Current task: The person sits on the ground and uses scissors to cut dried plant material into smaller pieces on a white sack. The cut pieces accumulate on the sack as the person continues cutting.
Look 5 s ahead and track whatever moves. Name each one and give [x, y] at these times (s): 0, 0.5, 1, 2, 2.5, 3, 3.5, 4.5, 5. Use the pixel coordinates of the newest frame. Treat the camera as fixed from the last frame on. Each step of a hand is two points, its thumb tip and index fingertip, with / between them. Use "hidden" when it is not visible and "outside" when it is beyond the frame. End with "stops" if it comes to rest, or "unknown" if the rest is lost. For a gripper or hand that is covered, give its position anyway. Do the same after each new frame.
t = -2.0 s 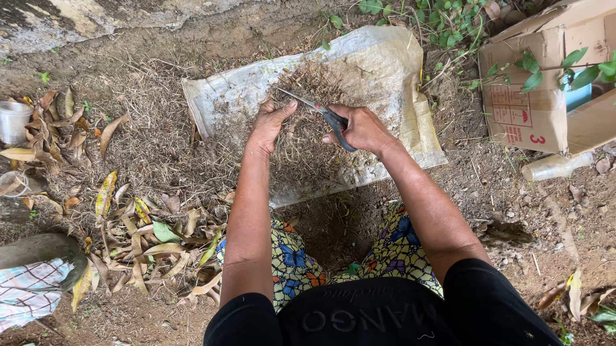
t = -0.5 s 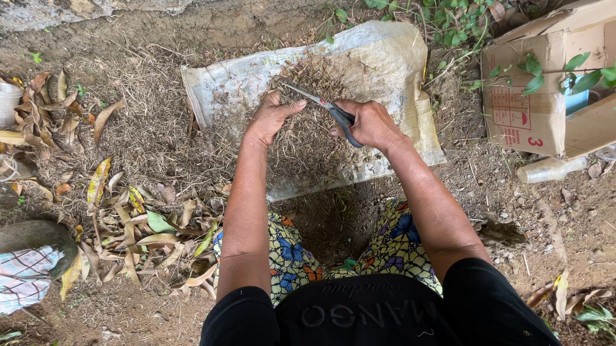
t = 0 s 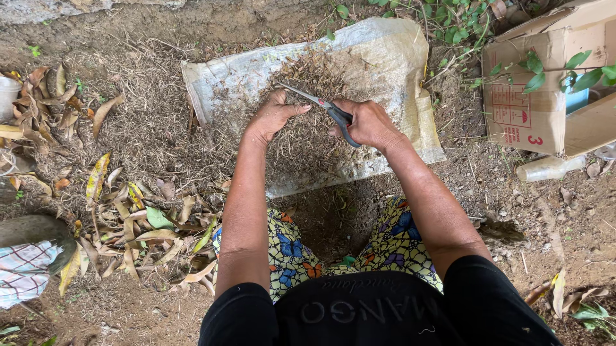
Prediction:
black-handled scissors: [330, 108] [330, 108] [331, 108] [332, 111] [333, 106] [327, 108] [329, 110] [343, 101] [330, 107]
left hand: [310, 109]/[308, 100] [314, 111]/[309, 100] [304, 99]/[296, 93] [315, 112]/[305, 102] [303, 97]/[305, 101] [309, 106]/[303, 109] [311, 112]/[314, 108] [301, 98]/[293, 99] [305, 98]/[291, 100]
right hand: [328, 137]/[333, 103] [330, 130]/[332, 103] [327, 142]/[336, 99] [333, 144]/[337, 102] [332, 137]/[337, 105] [331, 133]/[333, 100] [332, 136]/[335, 103] [335, 136]/[344, 92] [331, 132]/[333, 99]

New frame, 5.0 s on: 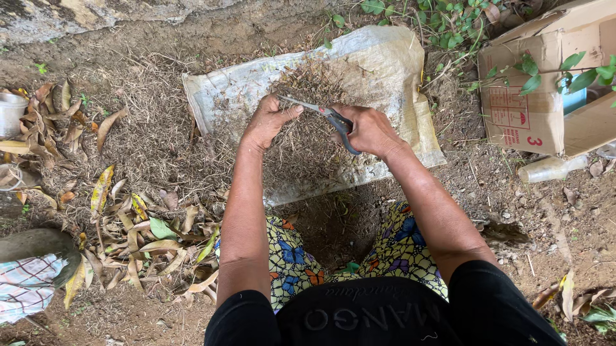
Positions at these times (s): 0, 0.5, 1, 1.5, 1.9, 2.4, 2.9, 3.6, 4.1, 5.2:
left hand: [304, 106]/[290, 109] [310, 118]/[307, 108] [311, 119]/[306, 111] [315, 120]/[313, 110] [297, 99]/[284, 92] [304, 108]/[296, 107] [308, 112]/[306, 100] [313, 117]/[307, 106] [296, 98]/[282, 91] [311, 115]/[304, 109]
right hand: [331, 139]/[332, 106] [328, 143]/[332, 103] [329, 137]/[330, 109] [335, 124]/[329, 109] [328, 146]/[333, 102] [328, 140]/[334, 101] [326, 145]/[335, 102] [334, 131]/[334, 108] [330, 143]/[335, 106] [336, 137]/[337, 106]

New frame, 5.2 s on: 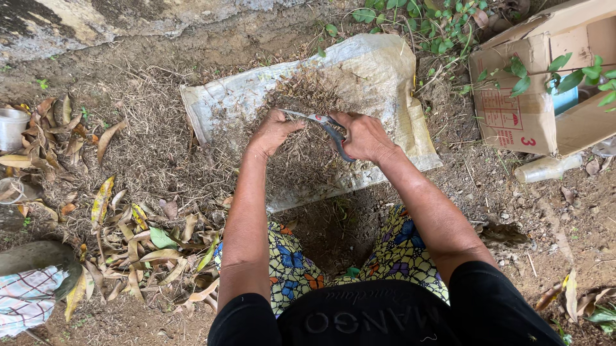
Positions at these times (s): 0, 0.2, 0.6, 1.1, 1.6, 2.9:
left hand: [307, 122]/[300, 117] [307, 117]/[296, 112] [307, 116]/[302, 116] [312, 128]/[313, 122] [309, 122]/[306, 116] [303, 114]/[294, 106]
right hand: [332, 143]/[331, 113] [343, 137]/[332, 114] [328, 147]/[335, 110] [328, 151]/[330, 110] stops

